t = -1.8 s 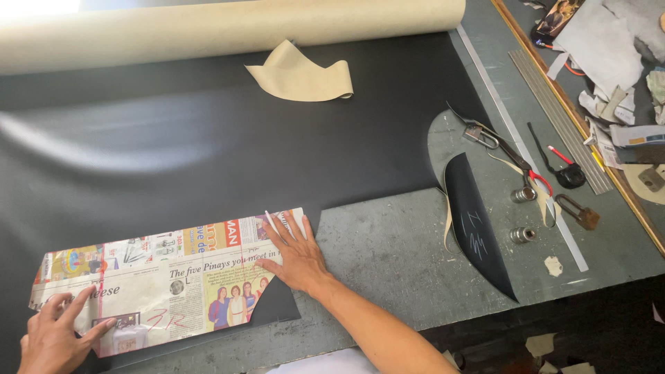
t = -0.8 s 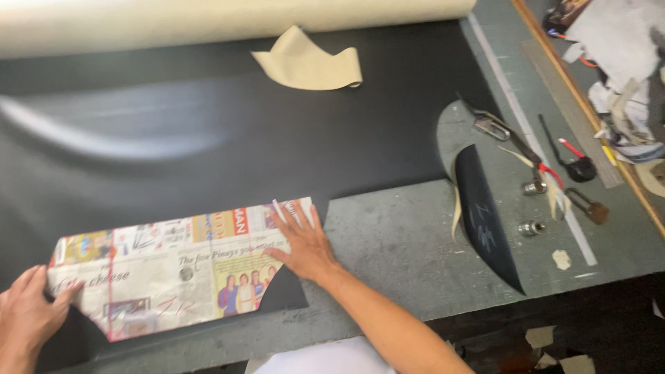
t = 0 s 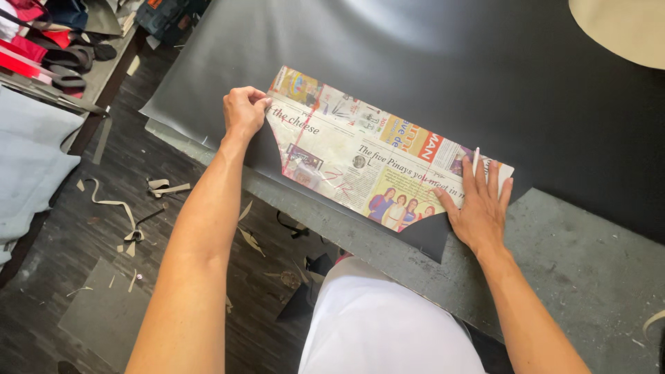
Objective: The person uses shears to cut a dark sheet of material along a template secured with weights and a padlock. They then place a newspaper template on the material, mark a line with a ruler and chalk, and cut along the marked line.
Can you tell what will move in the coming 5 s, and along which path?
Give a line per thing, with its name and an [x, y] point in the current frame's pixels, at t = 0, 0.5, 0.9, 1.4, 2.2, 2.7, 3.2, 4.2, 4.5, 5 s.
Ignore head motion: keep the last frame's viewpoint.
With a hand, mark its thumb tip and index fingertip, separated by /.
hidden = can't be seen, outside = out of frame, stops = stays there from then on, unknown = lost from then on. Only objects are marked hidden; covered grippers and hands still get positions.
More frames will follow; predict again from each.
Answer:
newspaper template: [372, 156] [365, 158] [367, 148] [367, 150] [363, 155] [353, 163] [354, 145] [367, 141] [369, 143] [365, 138]
white chalk pencil: [476, 161] [468, 158] [471, 158] [561, 168] [543, 162] [562, 169] [569, 185] [573, 181] [572, 179] [571, 174]
left hand: [269, 99]/[265, 97] [272, 109]/[268, 100] [400, 221]/[409, 190] [400, 228]/[409, 189] [400, 229]/[403, 183] [395, 232]/[394, 182] [391, 223]/[383, 162] [402, 220]/[392, 159] stops
right hand: [437, 193]/[468, 159] [430, 190]/[461, 156] [433, 189]/[463, 157] [513, 191]/[549, 165] [490, 187]/[534, 160] [508, 192]/[554, 167] [523, 201]/[559, 183] [527, 196]/[559, 176] [528, 194]/[560, 176] [528, 191]/[560, 171]

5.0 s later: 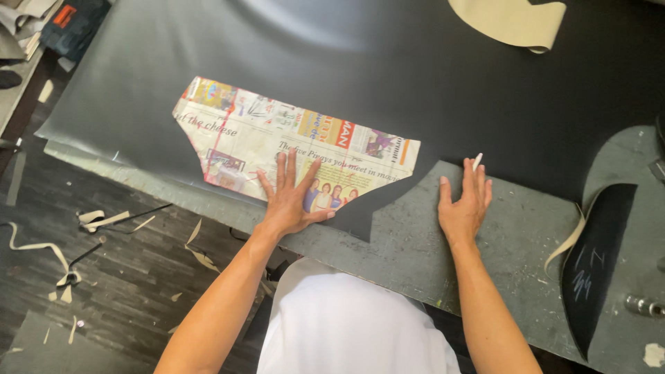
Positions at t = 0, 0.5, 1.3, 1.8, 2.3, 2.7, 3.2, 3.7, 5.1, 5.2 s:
newspaper template: [289, 145] [271, 144] [262, 152] [283, 147] [288, 143] [294, 150] [293, 146] [282, 171] stops
silver padlock: outside outside [613, 164] [575, 154] [317, 169] [337, 182] stops
white chalk pencil: [477, 162] [474, 158] outside [522, 161] [320, 161] [344, 160] [335, 157] hidden hidden hidden
left hand: [333, 218]/[317, 160] [325, 212]/[311, 158] [319, 220]/[305, 164] [322, 225]/[305, 165] [319, 225]/[289, 155] [239, 184]/[232, 151] [186, 180]/[182, 139] [188, 175]/[180, 139] [224, 183]/[212, 147] [223, 178]/[207, 142]
right hand: [444, 181]/[468, 160] [441, 176]/[465, 154] [639, 152]/outside [539, 169]/[564, 150] [311, 202]/[312, 161] [312, 214]/[337, 157] [301, 212]/[330, 155] [308, 221]/[331, 168] outside outside

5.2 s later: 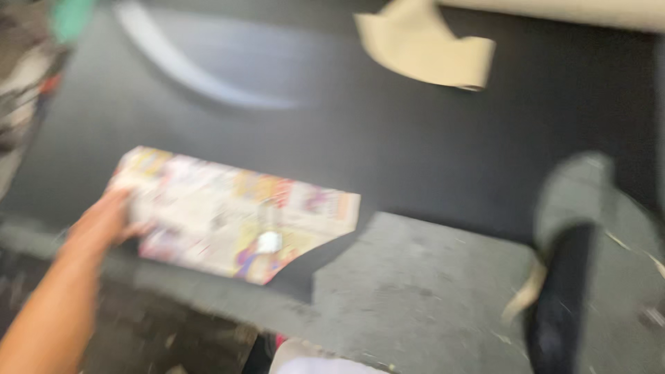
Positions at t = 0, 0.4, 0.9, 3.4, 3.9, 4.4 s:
silver padlock: [269, 231] [269, 231] [269, 231] [269, 231] [237, 188] [233, 189]
left hand: [149, 229]/[133, 196] [165, 235]/[141, 189] [145, 239]/[115, 192] [197, 223]/[181, 204] [223, 224]/[212, 199] [215, 227]/[203, 198]

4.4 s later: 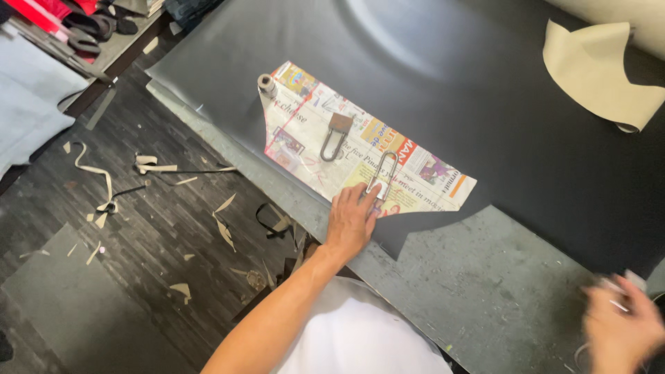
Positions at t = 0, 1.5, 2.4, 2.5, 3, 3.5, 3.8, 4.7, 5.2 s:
silver padlock: [381, 179] [355, 162] hidden hidden hidden [345, 153] stops
rusty brown padlock: [336, 135] [282, 114] hidden hidden hidden [281, 121] stops
long metal ruler: hidden hidden outside outside [651, 275] hidden hidden [317, 56] [336, 76]
white chalk pencil: hidden [358, 143] outside outside outside hidden hidden [474, 130] [480, 144]
left hand: [375, 215]/[379, 186] [276, 139]/[301, 94] [397, 170]/[409, 154] [394, 186]/[405, 175] [424, 197]/[438, 187] [381, 124]/[395, 97] [247, 27]/outside [244, 21]/outside [250, 25]/outside

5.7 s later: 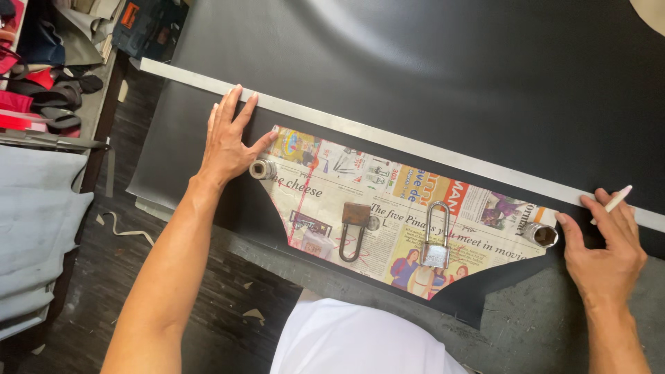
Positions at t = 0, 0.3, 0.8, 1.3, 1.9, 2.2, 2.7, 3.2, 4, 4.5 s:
long metal ruler: [400, 143] [385, 140] [376, 139] [382, 145] [365, 137] [363, 137] [376, 137] [372, 137] [360, 147] [335, 151]
white chalk pencil: [615, 201] [606, 203] [594, 205] [594, 206] [590, 206] [590, 205] [591, 202] [597, 196] [363, 170] [402, 148]
left hand: [275, 136]/[254, 95] [272, 132]/[253, 91] [270, 129]/[251, 89] [268, 134]/[248, 96] [268, 133]/[249, 93] [267, 133]/[248, 93] [269, 129]/[249, 92] [273, 110]/[247, 102] [279, 134]/[245, 114] [248, 151]/[224, 137]
right hand: [563, 219]/[583, 205] [554, 220]/[575, 204] [542, 220]/[565, 202] [542, 218]/[562, 204] [542, 217]/[562, 201] [541, 217]/[562, 200] [544, 212]/[563, 199] [559, 210]/[572, 195] [379, 183]/[365, 163] [403, 177]/[395, 158]

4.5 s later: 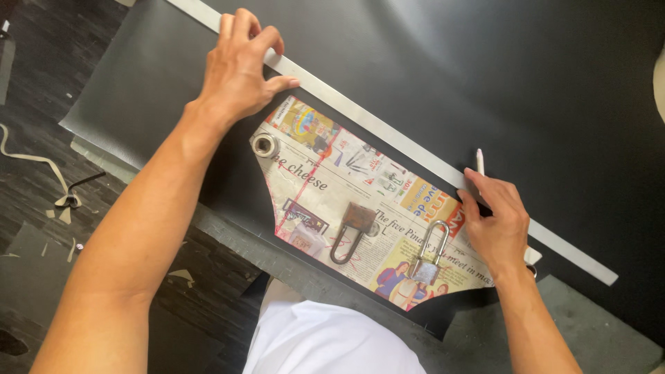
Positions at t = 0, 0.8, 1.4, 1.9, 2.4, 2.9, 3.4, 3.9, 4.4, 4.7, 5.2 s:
long metal ruler: [379, 127] [388, 121] [399, 131] [390, 144] [381, 121] [430, 124] [476, 174] [502, 233] [490, 257] stops
white chalk pencil: [480, 164] [495, 169] [485, 169] [373, 144] [443, 175] [636, 270] [607, 250] outside outside outside outside
left hand: [295, 88]/[275, 57] [306, 74]/[292, 48] [317, 74]/[284, 40] [321, 90]/[285, 42] [325, 78]/[293, 35] [350, 61]/[336, 21] [517, 292]/[547, 271] [496, 293]/[527, 270] [485, 297]/[505, 268] [486, 302]/[529, 265] [482, 298]/[545, 263]
right hand: [464, 192]/[470, 171] [476, 191]/[482, 174] [467, 192]/[474, 172] [381, 164]/[376, 142] [455, 202]/[446, 176] [614, 292]/[623, 272] [590, 274]/[590, 268] outside outside outside outside

